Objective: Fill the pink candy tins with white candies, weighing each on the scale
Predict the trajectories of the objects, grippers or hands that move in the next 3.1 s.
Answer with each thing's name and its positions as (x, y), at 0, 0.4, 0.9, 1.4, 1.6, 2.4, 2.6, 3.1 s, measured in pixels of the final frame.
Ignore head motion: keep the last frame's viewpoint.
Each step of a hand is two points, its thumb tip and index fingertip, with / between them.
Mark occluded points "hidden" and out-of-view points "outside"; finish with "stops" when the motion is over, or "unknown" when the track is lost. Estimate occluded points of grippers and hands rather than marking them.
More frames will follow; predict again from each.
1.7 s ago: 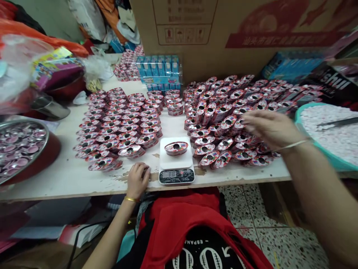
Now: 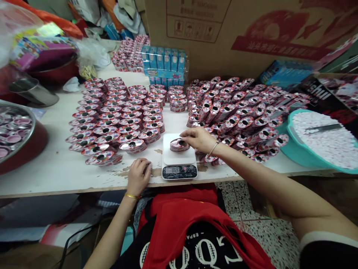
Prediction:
pink oval candy tin: (180, 145) (180, 145) (180, 145) (182, 144) (172, 147) (169, 96) hidden hidden
pink oval candy tin: (178, 105) (178, 105) (178, 105) (178, 105) (178, 105) (177, 106) (177, 106) (182, 144)
left hand: (150, 165)/(151, 164) (151, 165)/(151, 164) (153, 166)/(153, 159) (188, 151)/(187, 136) (172, 152)/(174, 142) (178, 105)/(179, 103) (180, 103)/(181, 105) (187, 148)/(185, 139)
right hand: (182, 139)/(179, 139) (183, 132)/(188, 138) (196, 140)/(191, 142) (207, 174)/(201, 178) (205, 180)/(199, 182) (205, 180)/(202, 180) (211, 178)/(207, 179) (204, 182)/(201, 180)

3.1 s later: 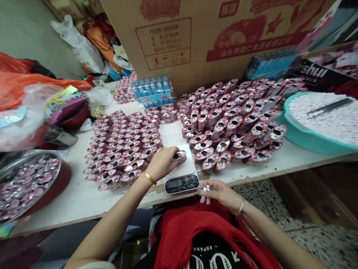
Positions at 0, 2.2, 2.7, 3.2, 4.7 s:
right hand: (201, 191)/(200, 190) (345, 95)/(339, 98) (199, 136)/(199, 138) (175, 155)/(173, 152) (194, 172)/(193, 169)

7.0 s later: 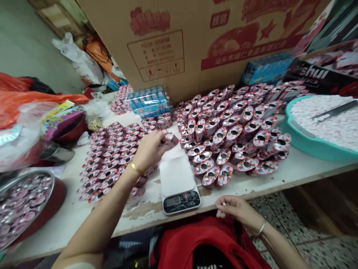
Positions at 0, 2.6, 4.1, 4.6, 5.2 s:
pink oval candy tin: (169, 140) (175, 175) (173, 179) (164, 147) (162, 144)
left hand: (170, 144)/(166, 143) (172, 185)/(169, 173) (167, 188)/(165, 174) (163, 153)/(164, 144) (161, 123)/(162, 120)
right hand: (217, 204)/(218, 208) (277, 116)/(276, 117) (182, 167)/(184, 163) (194, 164)/(195, 163) (211, 164)/(209, 164)

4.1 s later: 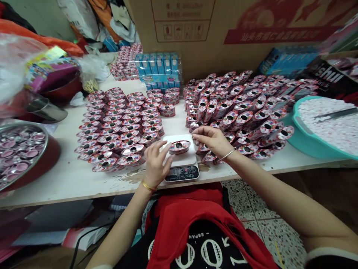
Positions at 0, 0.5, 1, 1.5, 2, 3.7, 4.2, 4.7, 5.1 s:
pink oval candy tin: (179, 147) (171, 119) (170, 114) (168, 110) (167, 106) stops
pink oval candy tin: (172, 98) (172, 98) (170, 94) (174, 101) (177, 143) stops
handful of white candies: hidden hidden hidden hidden hidden hidden (351, 121) (244, 105) (230, 116)
left hand: (172, 154)/(172, 142) (170, 123)/(172, 115) (169, 94)/(170, 92) (174, 102)/(172, 101) (172, 143)/(172, 131) unknown
right hand: (193, 135)/(194, 133) (208, 133)/(206, 134) (222, 136)/(217, 139) (220, 145)/(215, 146) (214, 162)/(209, 161) (315, 117)/(323, 117) (356, 106)/(347, 110) (242, 104)/(239, 106) (178, 141)/(178, 142)

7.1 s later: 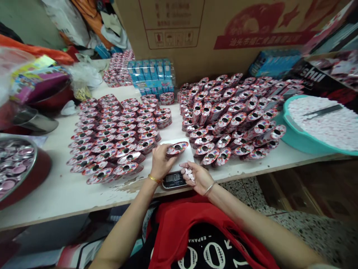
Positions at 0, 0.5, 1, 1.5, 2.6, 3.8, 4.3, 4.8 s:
pink oval candy tin: (176, 149) (176, 151) (176, 154) (176, 155) (174, 153) (163, 103) (163, 104) (163, 106)
pink oval candy tin: (167, 98) (167, 98) (167, 98) (167, 98) (167, 98) (167, 98) (168, 106) (171, 120)
handful of white candies: (189, 174) (184, 169) (183, 170) (185, 167) (203, 175) (212, 177) (213, 175) (214, 173)
left hand: (177, 154)/(173, 145) (171, 163)/(176, 159) (170, 162)/(176, 160) (172, 162)/(174, 156) (151, 174)/(151, 171) (164, 103)/(166, 98) unknown
right hand: (187, 161)/(183, 165) (183, 155)/(181, 157) (182, 157)/(180, 157) (183, 156)/(182, 158) (195, 163)/(194, 163) (204, 161)/(201, 167) unknown

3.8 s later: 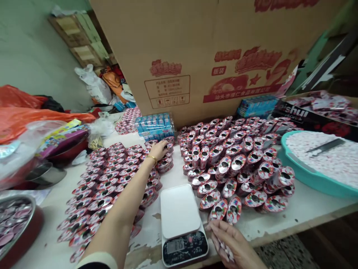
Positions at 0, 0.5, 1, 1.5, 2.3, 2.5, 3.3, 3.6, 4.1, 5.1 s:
pink oval candy tin: (169, 140) (170, 151) (172, 169) (179, 204) stops
handful of white candies: (225, 251) (225, 248) (226, 245) outside hidden hidden hidden (212, 252) outside hidden

